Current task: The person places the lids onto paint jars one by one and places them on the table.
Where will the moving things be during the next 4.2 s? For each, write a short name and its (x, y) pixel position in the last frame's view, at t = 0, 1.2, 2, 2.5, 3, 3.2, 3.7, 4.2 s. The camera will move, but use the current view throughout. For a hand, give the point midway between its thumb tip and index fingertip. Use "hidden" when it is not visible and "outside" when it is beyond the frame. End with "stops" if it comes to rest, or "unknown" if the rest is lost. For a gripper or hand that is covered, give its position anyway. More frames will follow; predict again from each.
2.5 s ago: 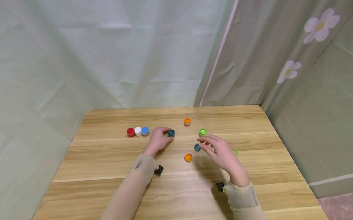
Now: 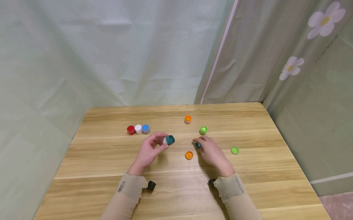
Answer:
dark teal paint jar: (169, 141) (171, 142) (177, 145) stops
dark teal lid: (198, 145) (200, 141) (192, 137) (189, 140) (184, 144) (183, 146) stops
left hand: (162, 141) (164, 142) (170, 145) (171, 146) (171, 146) stops
right hand: (190, 145) (190, 141) (182, 137) (180, 140) (178, 145) (176, 147) stops

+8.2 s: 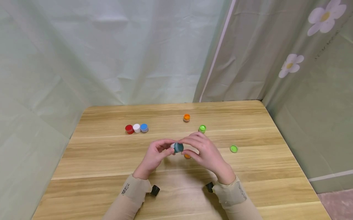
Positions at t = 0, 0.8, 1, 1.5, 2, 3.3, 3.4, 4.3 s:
dark teal paint jar: (174, 147) (175, 147) (174, 147) (176, 148) (177, 148) (175, 147) (175, 147) (164, 141)
dark teal lid: (179, 147) (180, 147) (180, 147) (181, 149) (182, 147) (180, 147) (180, 147) (166, 137)
left hand: (170, 146) (171, 148) (170, 147) (172, 149) (173, 149) (171, 147) (171, 147) (160, 140)
right hand: (174, 149) (175, 150) (174, 148) (174, 151) (176, 150) (173, 148) (173, 148) (177, 142)

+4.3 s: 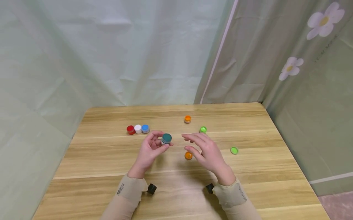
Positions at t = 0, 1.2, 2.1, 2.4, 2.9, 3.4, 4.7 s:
dark teal paint jar: (165, 142) (160, 136) (153, 131) stops
dark teal lid: (167, 138) (156, 134) (153, 128) stops
left hand: (161, 140) (154, 133) (150, 129) (151, 129) (157, 124) (179, 119) (183, 125)
right hand: (177, 142) (178, 143) (179, 147) (180, 147) (183, 147) (189, 146) (191, 147)

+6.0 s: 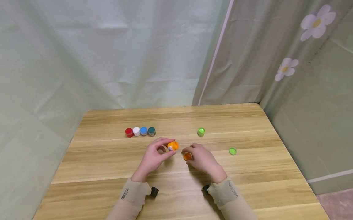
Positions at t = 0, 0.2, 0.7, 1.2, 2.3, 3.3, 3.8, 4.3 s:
orange lid: (188, 156) (187, 156) (186, 140) (184, 140) (179, 145) (180, 147) (180, 149) (178, 147)
right hand: (178, 158) (179, 158) (176, 140) (176, 140) (172, 146) (173, 149) (178, 145) (176, 146)

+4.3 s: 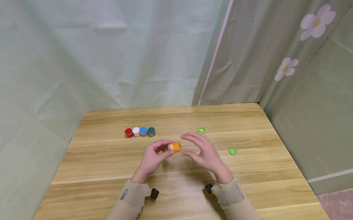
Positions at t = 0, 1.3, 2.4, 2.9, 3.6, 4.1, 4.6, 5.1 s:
orange paint jar: (172, 147) (175, 150) (173, 150) (174, 150) (175, 152) (173, 151) (174, 152) (177, 153)
left hand: (168, 147) (171, 150) (170, 150) (171, 150) (172, 152) (170, 150) (171, 151) (174, 154)
right hand: (175, 146) (175, 150) (173, 152) (174, 153) (175, 150) (173, 152) (174, 154) (178, 154)

